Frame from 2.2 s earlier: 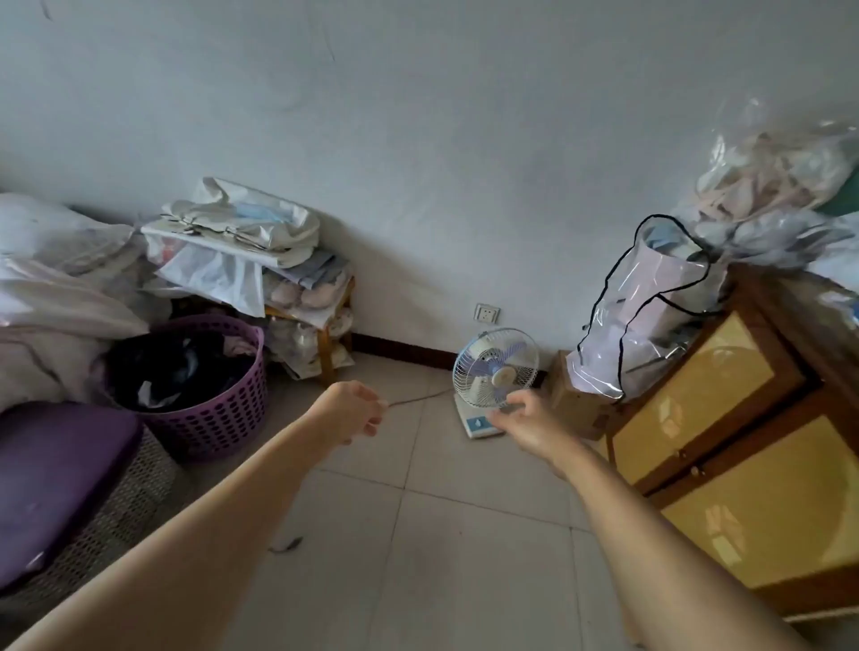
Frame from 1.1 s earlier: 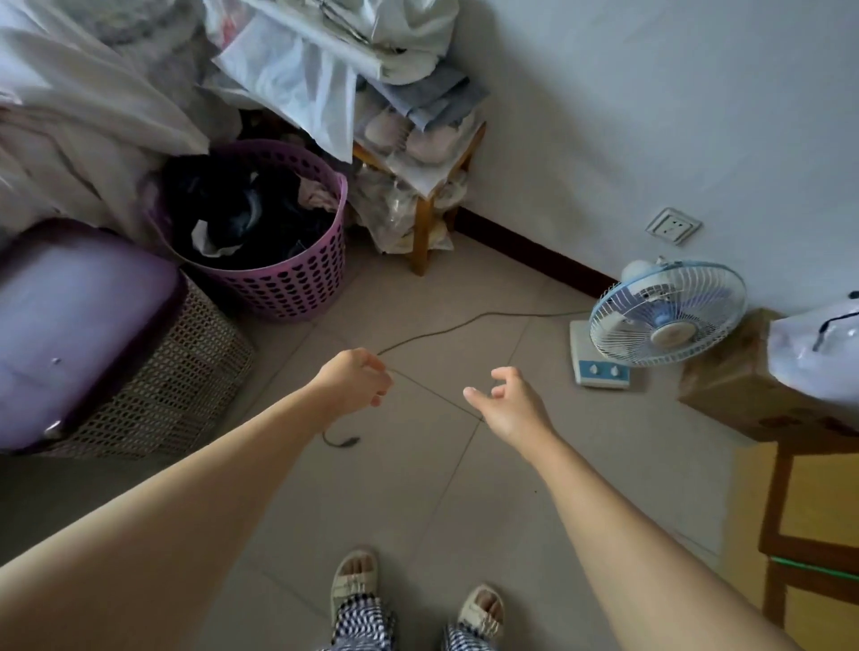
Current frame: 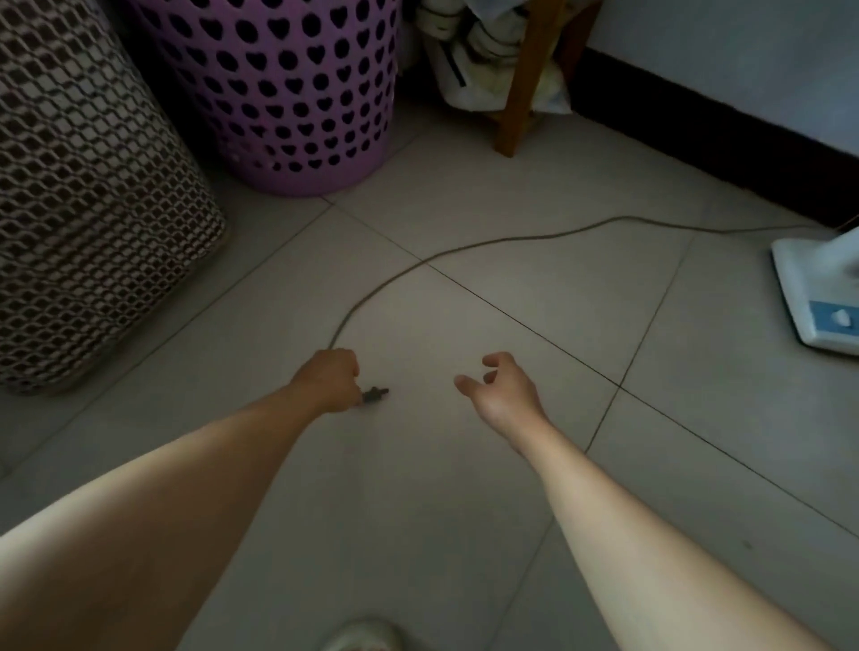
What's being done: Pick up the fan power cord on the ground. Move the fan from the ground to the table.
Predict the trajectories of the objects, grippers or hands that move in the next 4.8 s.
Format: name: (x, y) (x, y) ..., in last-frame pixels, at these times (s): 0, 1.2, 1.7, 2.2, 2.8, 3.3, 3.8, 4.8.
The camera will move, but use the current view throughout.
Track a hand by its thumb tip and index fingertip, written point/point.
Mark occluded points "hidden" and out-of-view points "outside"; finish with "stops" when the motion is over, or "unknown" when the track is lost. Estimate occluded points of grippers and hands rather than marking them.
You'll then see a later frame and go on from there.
white and blue table fan: (827, 285) (827, 285) (827, 285) (827, 285) (827, 285) (827, 285) (827, 285) (845, 192)
grey power cord with plug: (429, 259) (565, 225) (666, 212) (764, 194) (671, 200) (665, 219) (716, 250) (763, 259)
left hand: (355, 395)/(352, 371) (547, 264)/(552, 265) (692, 223)/(697, 249) (801, 243)/(809, 246) (706, 210)/(706, 214) (661, 223)/(650, 220) (715, 259)/(697, 277) (776, 275)/(784, 286)
right hand: (454, 375)/(482, 361) (634, 297)/(637, 282) (784, 259)/(786, 245) (843, 291)/(847, 286) (759, 267)/(768, 264) (736, 260)/(743, 257) (770, 280)/(782, 276) (837, 301)/outside

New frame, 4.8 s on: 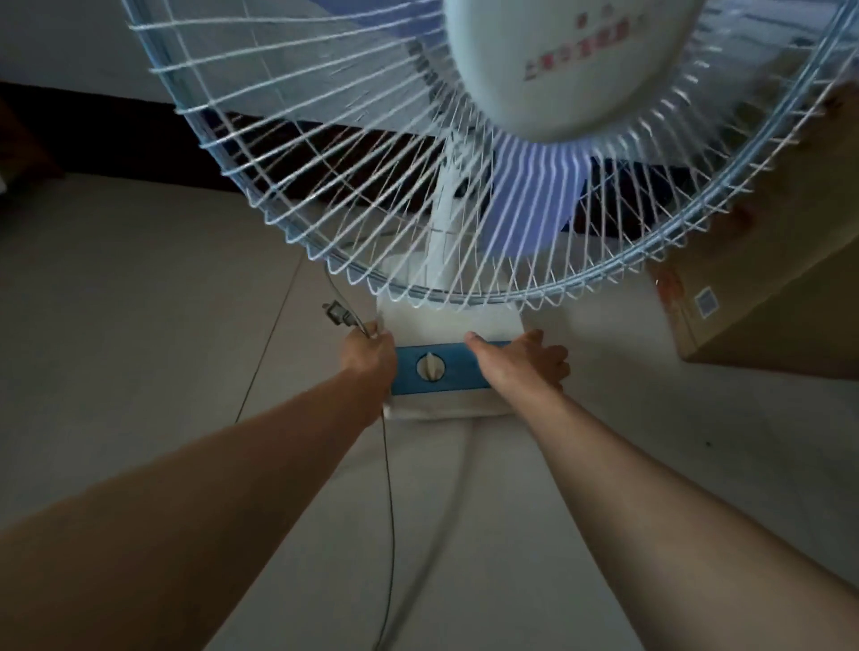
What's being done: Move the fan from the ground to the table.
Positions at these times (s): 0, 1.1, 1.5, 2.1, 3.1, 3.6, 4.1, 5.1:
white and blue table fan: (470, 168) (465, 150) (471, 104) hidden hidden hidden hidden hidden
grey power cord with plug: (352, 318) (340, 328) (322, 316) hidden hidden hidden hidden hidden
left hand: (381, 332)/(398, 343) (413, 325)/(365, 335) (402, 314)/(354, 327) unknown
right hand: (467, 333)/(527, 341) (465, 325)/(519, 341) (468, 316)/(529, 330) unknown

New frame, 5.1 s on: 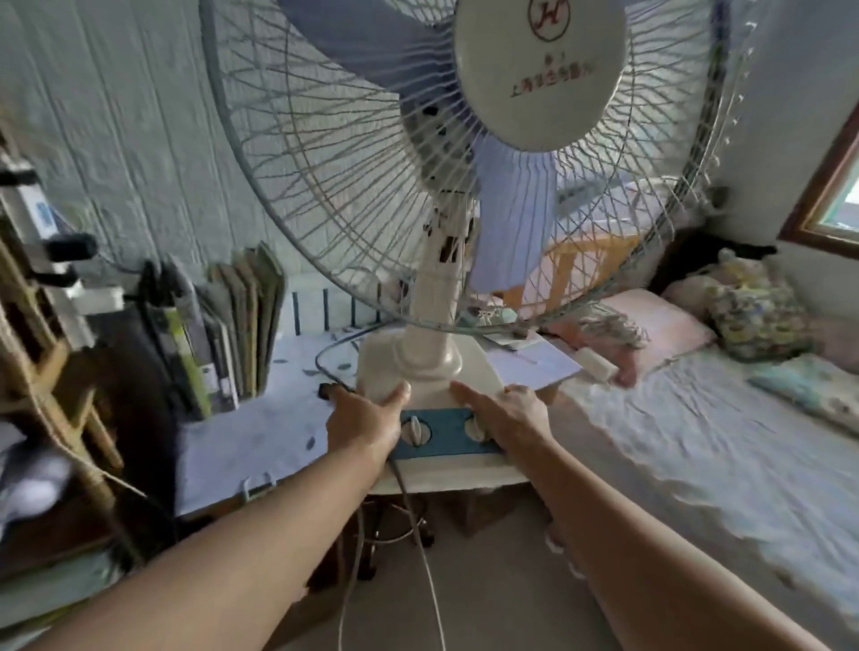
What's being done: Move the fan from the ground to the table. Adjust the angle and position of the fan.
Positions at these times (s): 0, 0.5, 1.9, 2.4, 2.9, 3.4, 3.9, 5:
white and blue table fan: (456, 195) (399, 210) (376, 289) (381, 293) (389, 287) (393, 285) (406, 286) (415, 283)
grey power cord with plug: (330, 389) (321, 338) (370, 385) (377, 384) (387, 383) (390, 382) (376, 414) (230, 340)
left hand: (402, 378)/(337, 388) (365, 341)/(310, 355) (389, 381)/(362, 402) (401, 380)/(375, 406) (412, 376)/(388, 399) (417, 381)/(400, 397) (356, 395)/(346, 389) (279, 349)/(291, 347)
right hand: (453, 380)/(483, 411) (403, 341)/(426, 362) (410, 372)/(427, 379) (413, 366)/(433, 371) (414, 359)/(435, 361) (417, 361)/(429, 360) (412, 382)/(426, 362) (366, 380)/(394, 362)

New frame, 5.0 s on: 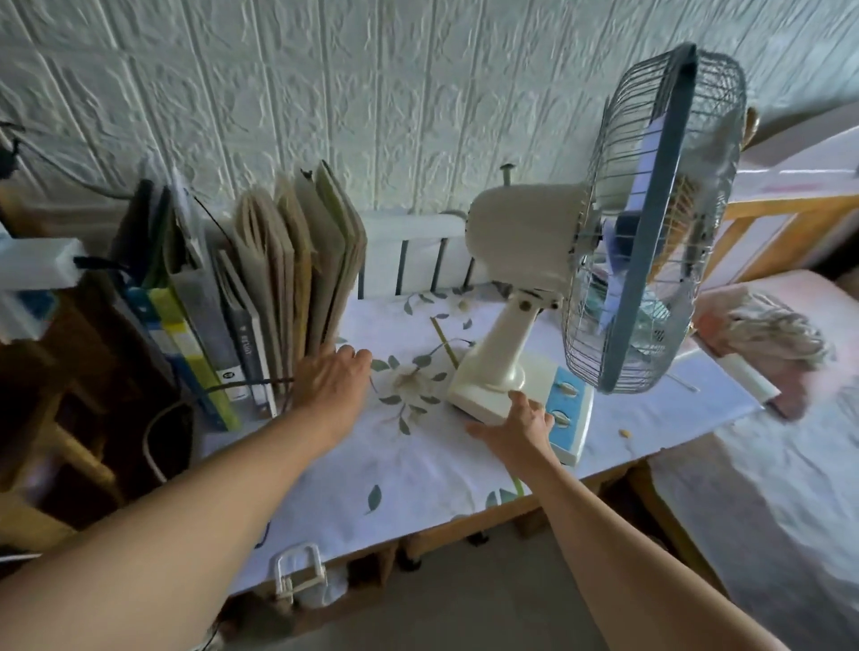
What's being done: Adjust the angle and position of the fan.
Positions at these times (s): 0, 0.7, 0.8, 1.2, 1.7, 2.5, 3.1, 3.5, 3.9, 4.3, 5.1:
white and blue table fan: (570, 268) (576, 267) (574, 270) (583, 267) (590, 264) (584, 262) (590, 269) (603, 272) (629, 279) (620, 279) (635, 246)
grey power cord with plug: (255, 383) hidden hidden hidden hidden (490, 439) stops
left hand: (340, 366)/(358, 357) (489, 374)/(484, 319) (503, 360)/(497, 310) (525, 336)/(511, 314) (551, 341)/(530, 313) (572, 342)/(529, 321) (560, 356)/(550, 335) (575, 363)/(556, 334) (597, 362)/(571, 332) (569, 364)/(561, 343) (543, 332)/(554, 306)
right hand: (467, 421)/(509, 389) (488, 428)/(527, 379) (495, 427)/(524, 377) (504, 422)/(521, 378) (551, 416)/(544, 377) (573, 394)/(554, 365) (519, 436)/(548, 379) (540, 446)/(557, 383) (571, 448)/(568, 384) (561, 410)/(603, 358) (576, 284)/(709, 275)

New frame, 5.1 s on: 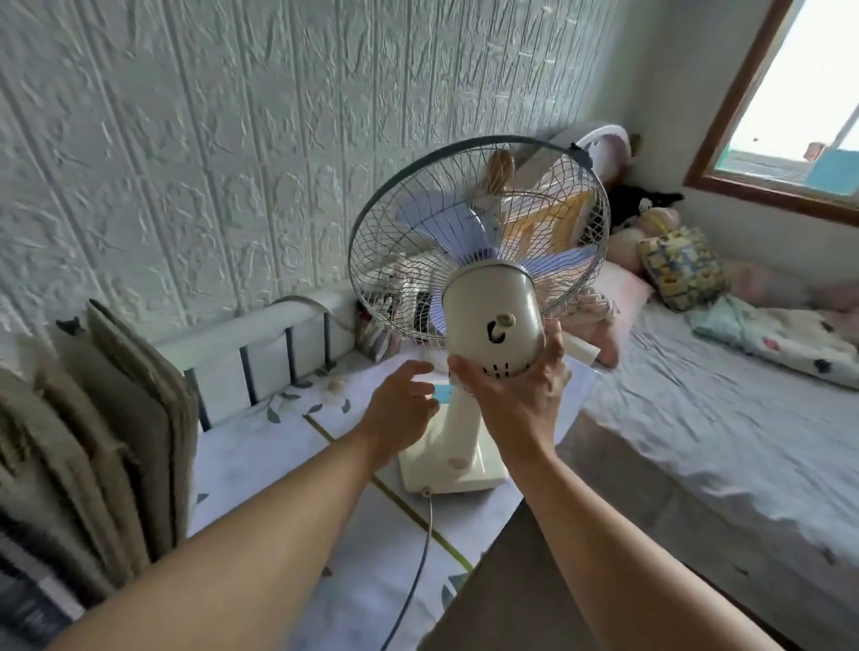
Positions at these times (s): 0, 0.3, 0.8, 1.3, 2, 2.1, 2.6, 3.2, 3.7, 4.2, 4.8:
left hand: (433, 408)/(432, 375) (438, 390)/(437, 366) (455, 367)/(456, 380) (455, 375)/(461, 375) (452, 372)/(456, 379) (455, 370)/(458, 381) (457, 368)/(452, 364) (456, 368)/(452, 363) (460, 372)/(459, 372) (453, 364)/(452, 379) (463, 370)/(456, 379)
right hand: (451, 361)/(549, 316) (462, 353)/(537, 317) (464, 355)/(541, 315) (463, 348)/(536, 313) (464, 337)/(534, 306) (466, 333)/(532, 304) (466, 318)/(521, 302) (460, 305)/(520, 294) stops

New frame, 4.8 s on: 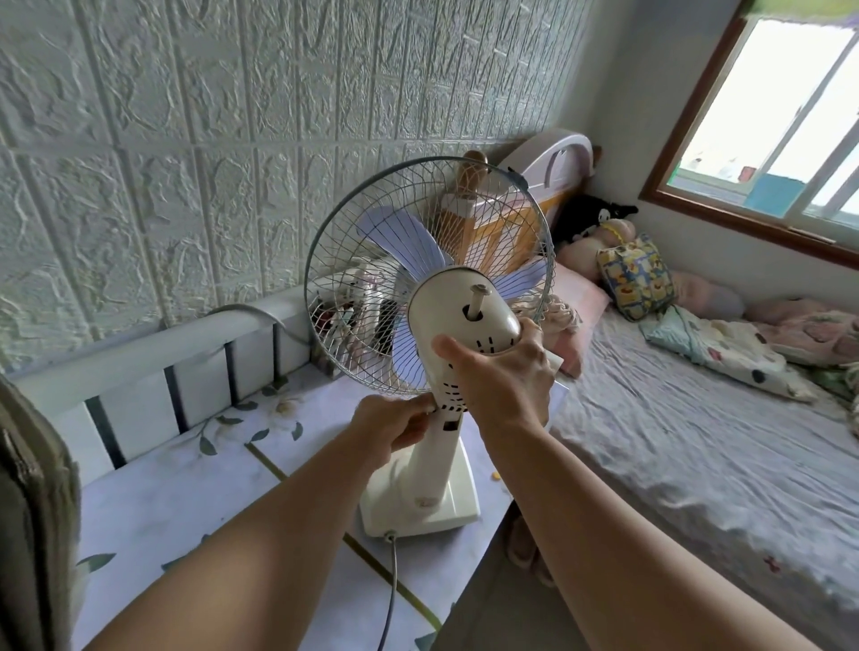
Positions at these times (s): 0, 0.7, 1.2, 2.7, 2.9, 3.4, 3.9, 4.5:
white and blue table fan: (456, 322) (457, 326) (450, 322) (419, 326) (410, 329) (398, 329) (392, 322) (423, 322)
left hand: (437, 401)/(429, 412) (433, 415)/(425, 405) (425, 409)/(414, 331) (454, 432)/(421, 404) (436, 437)/(408, 405) (392, 449)/(377, 404) (395, 447)/(355, 423) (403, 445)/(368, 408)
right hand: (437, 336)/(503, 317) (440, 337)/(508, 317) (431, 327)/(513, 314) (460, 479)/(460, 460) (442, 493)/(449, 470) (406, 509)/(431, 494) (433, 439)/(453, 427) (446, 461)/(470, 472)

